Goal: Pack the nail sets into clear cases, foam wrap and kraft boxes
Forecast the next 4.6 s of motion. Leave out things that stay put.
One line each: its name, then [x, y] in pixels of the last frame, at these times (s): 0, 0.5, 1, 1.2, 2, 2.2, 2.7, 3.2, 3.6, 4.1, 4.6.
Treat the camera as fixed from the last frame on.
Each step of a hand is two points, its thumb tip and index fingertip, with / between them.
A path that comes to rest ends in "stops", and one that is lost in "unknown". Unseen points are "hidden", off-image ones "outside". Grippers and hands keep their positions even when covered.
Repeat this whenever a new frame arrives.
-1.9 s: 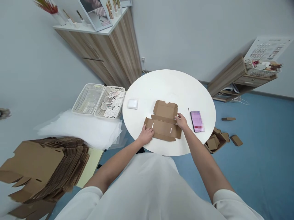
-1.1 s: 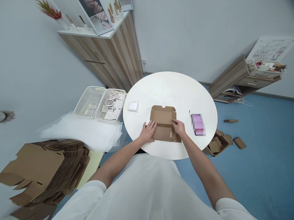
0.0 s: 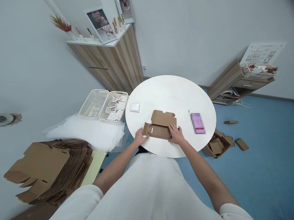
left hand: [148, 135]/[142, 127] [145, 133]/[146, 129] [151, 133]/[148, 129] [150, 132]/[149, 131] [152, 135]/[148, 125] [151, 144]/[151, 124] [154, 141]/[153, 123] [156, 142]/[155, 123] [155, 136]/[150, 123] [154, 134]/[154, 131] [154, 134]/[153, 130]
right hand: [169, 140]/[168, 125] [168, 141]/[167, 126] [166, 142]/[165, 127] [164, 143]/[164, 126] [165, 144]/[165, 125] [165, 144]/[165, 125] [176, 135]/[182, 129] [170, 133]/[172, 129] [173, 133]/[173, 131] stops

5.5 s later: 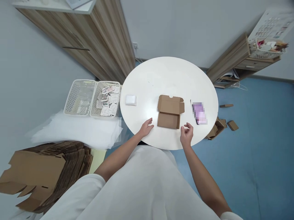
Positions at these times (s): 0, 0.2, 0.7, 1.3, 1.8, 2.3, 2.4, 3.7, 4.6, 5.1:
brown kraft mailer box: [170, 113] [170, 113] [170, 113] [170, 113] [170, 113] [170, 113] [170, 113] [170, 113] [165, 123] [165, 126]
white foam-wrapped nail case: [131, 100] [131, 100] [131, 100] [137, 105] [159, 114] [170, 119] [169, 120] [166, 122] [166, 122] hidden
left hand: [153, 125]/[152, 118] [137, 118]/[135, 111] [128, 103]/[126, 99] [133, 108]/[133, 104] [153, 117]/[154, 112] [166, 124]/[167, 122] [166, 125]/[167, 124] [155, 102]/[161, 107] [155, 113]/[157, 116] [156, 127]/[154, 120]
right hand: [183, 127]/[187, 123] [161, 120]/[162, 116] [138, 101]/[139, 100] [141, 109]/[143, 107] [163, 119]/[164, 117] [175, 124]/[173, 121] [174, 124]/[173, 121] [188, 105]/[179, 107] [184, 118]/[177, 119] [175, 130]/[177, 124]

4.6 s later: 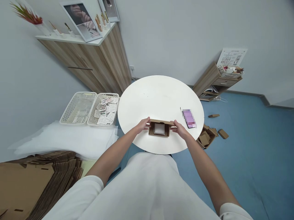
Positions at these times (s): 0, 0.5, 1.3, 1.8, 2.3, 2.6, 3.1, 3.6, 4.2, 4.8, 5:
left hand: [150, 118]/[152, 122] [151, 132]/[149, 126] [148, 139]/[152, 130] [153, 133]/[151, 124] [150, 124]/[149, 120] [151, 122]/[150, 120] [149, 119]/[148, 122] [149, 125]/[148, 123] [152, 133]/[151, 130] [156, 136]/[153, 128] [156, 136]/[153, 129]
right hand: [175, 121]/[170, 123] [169, 134]/[170, 129] [167, 142]/[168, 135] [169, 131]/[169, 126] [169, 123]/[168, 126] [169, 122]/[167, 127] [170, 123]/[167, 125] [168, 128]/[168, 127] [171, 136]/[172, 133] [170, 136]/[172, 131] [171, 136]/[172, 130]

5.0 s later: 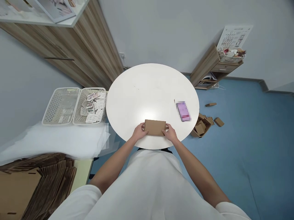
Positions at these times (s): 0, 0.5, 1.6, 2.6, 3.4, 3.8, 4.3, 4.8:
brown kraft mailer box: [155, 128] [188, 134] hidden hidden hidden hidden hidden hidden
card of colorful press-on nails: hidden hidden hidden hidden [96, 115] [99, 116] [90, 111] [96, 112]
left hand: [148, 131]/[145, 124] [183, 127]/[179, 125] [177, 122]/[174, 118] [110, 148]/[108, 143] [94, 118]/[95, 116] [97, 117]/[99, 115] [89, 117]/[85, 110] [94, 118]/[97, 118]
right hand: [163, 131]/[165, 125] [198, 134]/[197, 132] [198, 128]/[194, 125] [124, 128]/[124, 127] [100, 117]/[98, 114] [103, 114]/[102, 112] [95, 111]/[95, 108] [98, 109]/[100, 106]

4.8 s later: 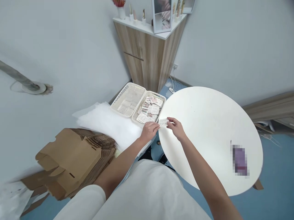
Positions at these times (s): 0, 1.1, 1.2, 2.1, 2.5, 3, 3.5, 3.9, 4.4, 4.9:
card of colorful press-on nails: [163, 123] [209, 166] [201, 164] [166, 137] [165, 136] [165, 135] [166, 126] stops
left hand: [160, 127]/[161, 127] [202, 176]/[201, 153] [195, 171]/[196, 154] [163, 142]/[163, 135] [162, 142]/[162, 132] [161, 142]/[161, 131] [163, 132]/[163, 123] [163, 132]/[163, 122] [163, 131]/[162, 122] [162, 137]/[162, 129]
right hand: [169, 123]/[167, 118] [219, 169]/[214, 160] [209, 167]/[205, 158] [168, 143]/[170, 134] [168, 141]/[169, 132] [166, 142]/[170, 135] [167, 132]/[171, 126] [167, 132]/[171, 126] [168, 132]/[173, 126] [175, 143]/[175, 137]

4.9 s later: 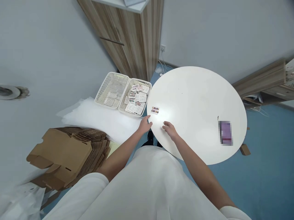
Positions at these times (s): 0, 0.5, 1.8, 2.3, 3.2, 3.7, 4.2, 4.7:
clear plastic nail case: hidden hidden [120, 96] [111, 96] [172, 123] [187, 132] [188, 134] [192, 143]
left hand: [151, 123]/[150, 115] [151, 140]/[149, 134] [119, 96]/[121, 93] [108, 98]/[106, 98] [172, 129]/[171, 123] [183, 133]/[179, 122] [182, 147]/[184, 123] [187, 153]/[191, 134]
right hand: [163, 126]/[164, 121] [165, 139]/[164, 136] [117, 100]/[120, 101] [114, 98]/[117, 92] [174, 130]/[175, 124] [194, 139]/[198, 129] [194, 142]/[195, 135] [191, 153]/[195, 143]

